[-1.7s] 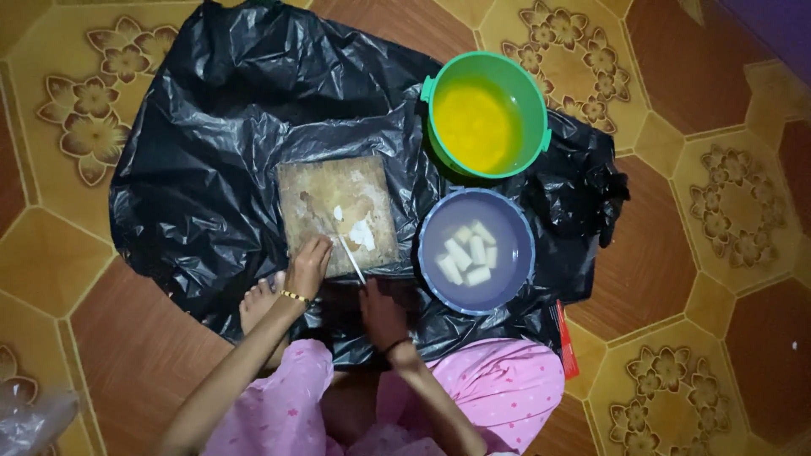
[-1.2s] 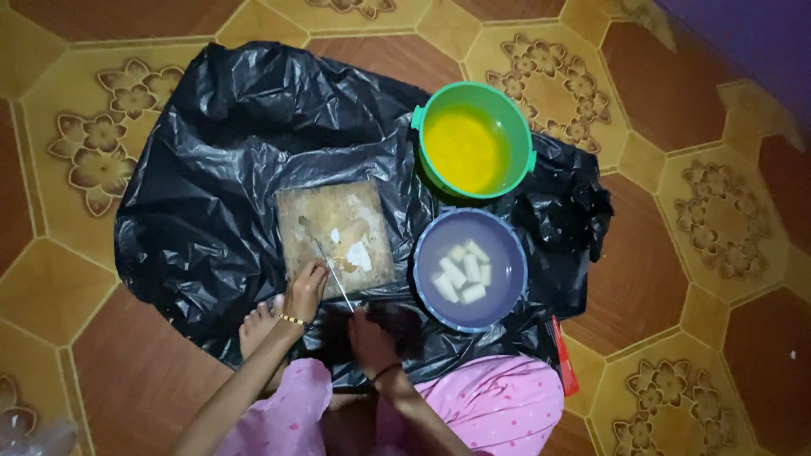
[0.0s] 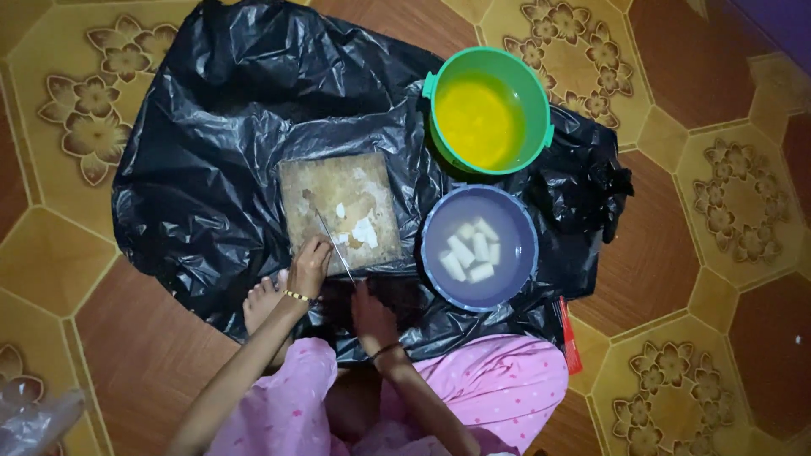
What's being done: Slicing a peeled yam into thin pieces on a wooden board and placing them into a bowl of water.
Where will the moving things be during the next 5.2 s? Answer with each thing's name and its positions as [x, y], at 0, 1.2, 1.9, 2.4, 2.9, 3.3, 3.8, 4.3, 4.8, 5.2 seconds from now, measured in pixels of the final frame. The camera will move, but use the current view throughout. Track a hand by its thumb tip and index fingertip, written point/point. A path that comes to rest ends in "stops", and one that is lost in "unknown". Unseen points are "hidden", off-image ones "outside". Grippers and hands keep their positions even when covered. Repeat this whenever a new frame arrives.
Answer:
right hand: [356, 300]/[359, 290] [352, 292]/[358, 287] [348, 287]/[354, 280] [352, 298]/[354, 284] [345, 286]/[351, 273] [352, 280]/[358, 273] [349, 293]/[354, 284] [345, 280]/[351, 269] [351, 292]/[359, 284] [347, 290]/[355, 282]

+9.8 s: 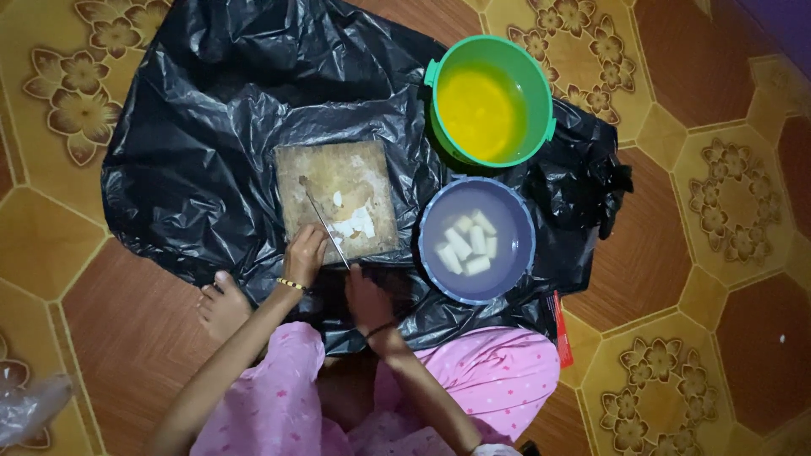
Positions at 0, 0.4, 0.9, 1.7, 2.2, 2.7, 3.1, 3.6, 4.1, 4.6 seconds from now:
kitchen knife: [336, 244] [333, 242] [331, 240] [334, 245] [335, 242] [334, 245] [333, 242] [332, 240] [344, 229] [365, 235]
left hand: [326, 238]/[327, 241] [328, 238]/[327, 241] [324, 238]/[325, 243] [325, 238]/[326, 241] [325, 239]/[327, 242] [323, 238]/[326, 241] [323, 237]/[325, 241] [325, 238]/[327, 241] [316, 234]/[313, 228] [327, 224]/[333, 213]
right hand: [348, 284]/[355, 274] [341, 283]/[350, 273] [336, 280]/[343, 264] [343, 283]/[348, 279] [340, 275]/[346, 269] [344, 283]/[350, 279] [340, 279]/[348, 275] [335, 275]/[342, 261] [352, 268]/[349, 261] [373, 266]/[377, 257]

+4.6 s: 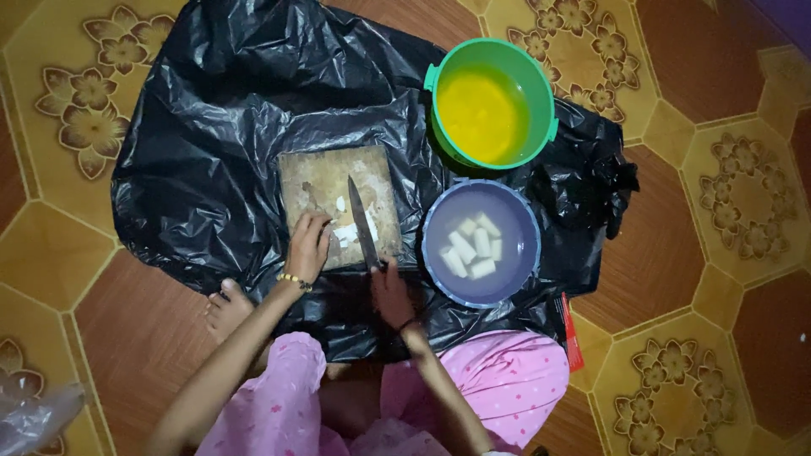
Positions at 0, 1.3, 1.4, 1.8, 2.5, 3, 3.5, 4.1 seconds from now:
kitchen knife: [366, 237] [338, 257] [340, 261] [337, 256] [338, 253] [340, 259] [337, 254] [392, 248]
left hand: [328, 227]/[334, 216] [312, 234]/[319, 233] [312, 232]/[319, 234] [315, 232]/[320, 233] [316, 234]/[321, 234] [317, 235]/[321, 235] [315, 235]/[320, 234] [327, 224]/[336, 222]
right hand: [375, 268]/[379, 259] [350, 299]/[350, 291] [351, 297]/[355, 294] [347, 295]/[352, 289] [349, 292]/[353, 287] [350, 296]/[354, 291] [346, 288]/[352, 283] [390, 281]/[395, 277]

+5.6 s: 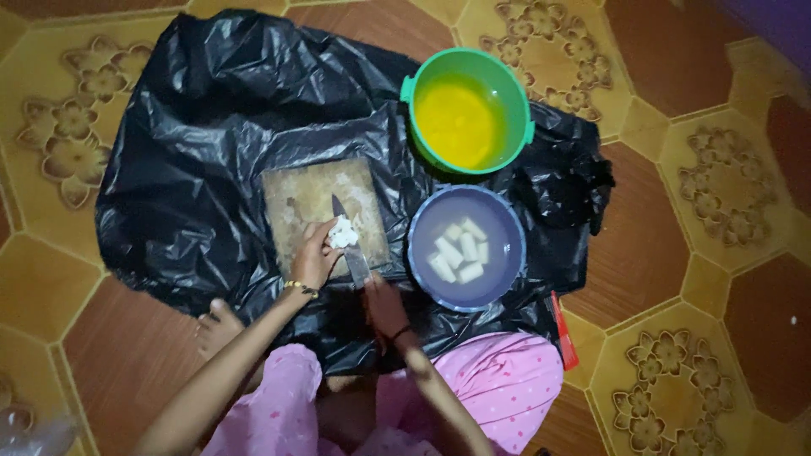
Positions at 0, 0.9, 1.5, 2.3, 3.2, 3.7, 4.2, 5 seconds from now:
kitchen knife: [355, 260] [496, 150] [487, 154] [384, 256] [369, 264] [359, 263] [507, 155] [518, 201]
pile of thin yam slices: [342, 233] [467, 130] hidden hidden hidden hidden hidden hidden
small white yam slice: hidden hidden [360, 230] [360, 230] [336, 240] [347, 234] [500, 121] hidden
left hand: [342, 247]/[335, 220] [461, 137]/[472, 123] [402, 152]/[413, 136] [337, 250]/[336, 238] [330, 242]/[328, 236] [336, 236]/[338, 233] [375, 259]/[379, 244] [379, 268]/[390, 249]
right hand: [367, 280]/[367, 278] [500, 179]/[505, 180] [494, 199]/[497, 195] [390, 287]/[393, 268] [380, 295]/[380, 276] [373, 292]/[371, 275] [505, 202]/[513, 171] [526, 242]/[524, 212]

